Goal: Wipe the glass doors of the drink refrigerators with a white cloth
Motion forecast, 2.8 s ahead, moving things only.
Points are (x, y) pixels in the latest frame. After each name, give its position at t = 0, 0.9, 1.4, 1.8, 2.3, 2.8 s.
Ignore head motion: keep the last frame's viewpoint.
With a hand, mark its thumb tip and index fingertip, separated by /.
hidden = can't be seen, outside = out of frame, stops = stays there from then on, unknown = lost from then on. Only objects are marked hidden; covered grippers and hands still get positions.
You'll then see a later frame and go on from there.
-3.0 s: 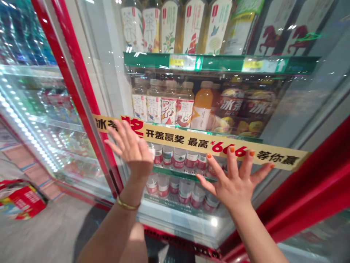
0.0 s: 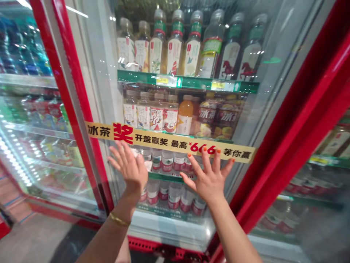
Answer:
white cloth: (144, 164) (187, 182) (194, 175) (136, 137) (152, 144) (176, 194)
left hand: (142, 158)/(124, 145) (197, 188)/(208, 176) (201, 179)/(212, 167) (138, 131)/(123, 108) (150, 132)/(142, 110) (176, 180)/(181, 153)
right hand: (182, 171)/(189, 155) (199, 193)/(222, 190) (207, 191)/(222, 185) (198, 180)/(203, 170) (198, 181)/(202, 165) (179, 219)/(194, 177)

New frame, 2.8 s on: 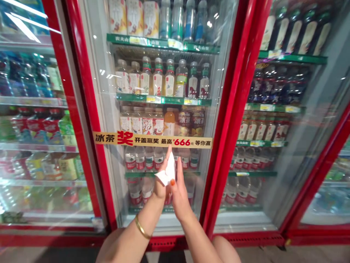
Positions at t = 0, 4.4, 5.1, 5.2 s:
white cloth: (167, 171) (55, 163) (79, 151) (59, 149)
red-framed glass fridge door with yellow banner: (159, 113) hidden outside outside
right hand: (170, 182)/(177, 161) (34, 195)/(53, 157) (61, 167)/(66, 143) (46, 170)/(50, 141)

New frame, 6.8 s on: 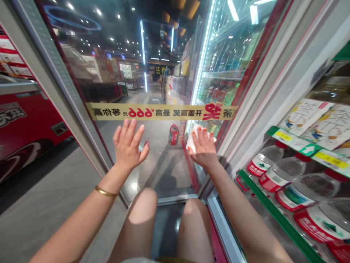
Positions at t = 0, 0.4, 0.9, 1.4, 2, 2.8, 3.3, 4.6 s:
white cloth: (196, 139) (169, 135) (155, 126) (148, 135) (161, 108) (160, 130) (178, 131) (192, 121)
red-framed glass fridge door with yellow banner: (161, 91) (163, 90) (162, 92) (157, 87) (165, 75) (158, 97) (162, 91) (162, 81)
left hand: (147, 142)/(143, 124) (137, 138)/(129, 120) (131, 140)/(123, 121) (128, 140)/(115, 122) (132, 131)/(117, 110) (127, 133)/(117, 108) (132, 130)/(121, 110) (168, 120)/(170, 98)
right hand: (190, 144)/(191, 129) (164, 148)/(153, 137) (149, 142)/(139, 125) (145, 148)/(130, 135) (152, 121)/(147, 96) (155, 141)/(143, 124) (168, 142)/(158, 127) (184, 131)/(187, 112)

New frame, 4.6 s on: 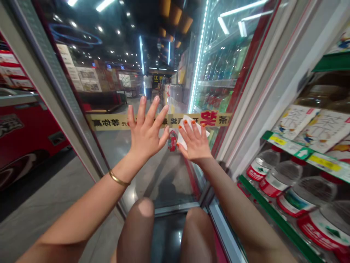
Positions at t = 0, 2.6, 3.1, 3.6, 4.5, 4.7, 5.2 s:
red-framed glass fridge door with yellow banner: (159, 95) hidden outside stops

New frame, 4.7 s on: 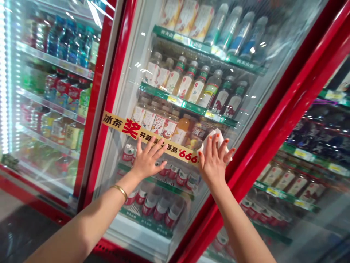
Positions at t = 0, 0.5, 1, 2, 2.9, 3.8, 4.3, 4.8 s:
white cloth: (216, 145) (211, 141) (191, 125) (157, 118) (169, 114) (221, 140) (223, 140) (222, 145)
left hand: (166, 161)/(167, 145) (156, 158)/(156, 144) (153, 159)/(150, 143) (142, 157)/(126, 139) (138, 156)/(123, 140) (148, 151)/(146, 133) (177, 148)/(182, 130) (177, 148)/(182, 130)
right hand: (195, 153)/(206, 138) (189, 150)/(200, 134) (171, 141)/(171, 123) (141, 135)/(139, 115) (146, 129)/(146, 110) (197, 146)/(205, 129) (201, 146)/(218, 131) (196, 150)/(212, 135)

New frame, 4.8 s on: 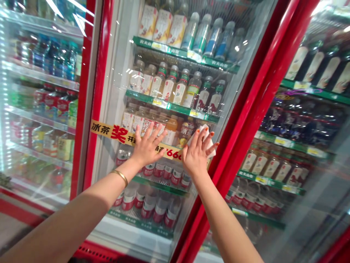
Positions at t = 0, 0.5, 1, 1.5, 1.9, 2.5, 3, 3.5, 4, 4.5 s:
white cloth: (206, 141) (201, 141) (192, 135) (188, 133) (193, 124) (177, 134) (179, 151) (172, 171) (164, 160) (168, 145)
left hand: (165, 149)/(167, 131) (166, 149)/(167, 132) (159, 145)/(160, 129) (157, 143)/(158, 128) (157, 143)/(158, 128) (157, 143)/(157, 127) (154, 158)/(149, 140) (144, 167)/(142, 152) (141, 169)/(135, 153) (135, 161)/(132, 147)
right hand: (183, 148)/(195, 132) (169, 156)/(180, 134) (167, 152)/(169, 133) (167, 145)/(171, 126) (170, 132)/(174, 113) (162, 145)/(163, 126) (159, 163)/(161, 144) (159, 178)/(156, 164) (148, 168)/(147, 151) (153, 155)/(151, 137)

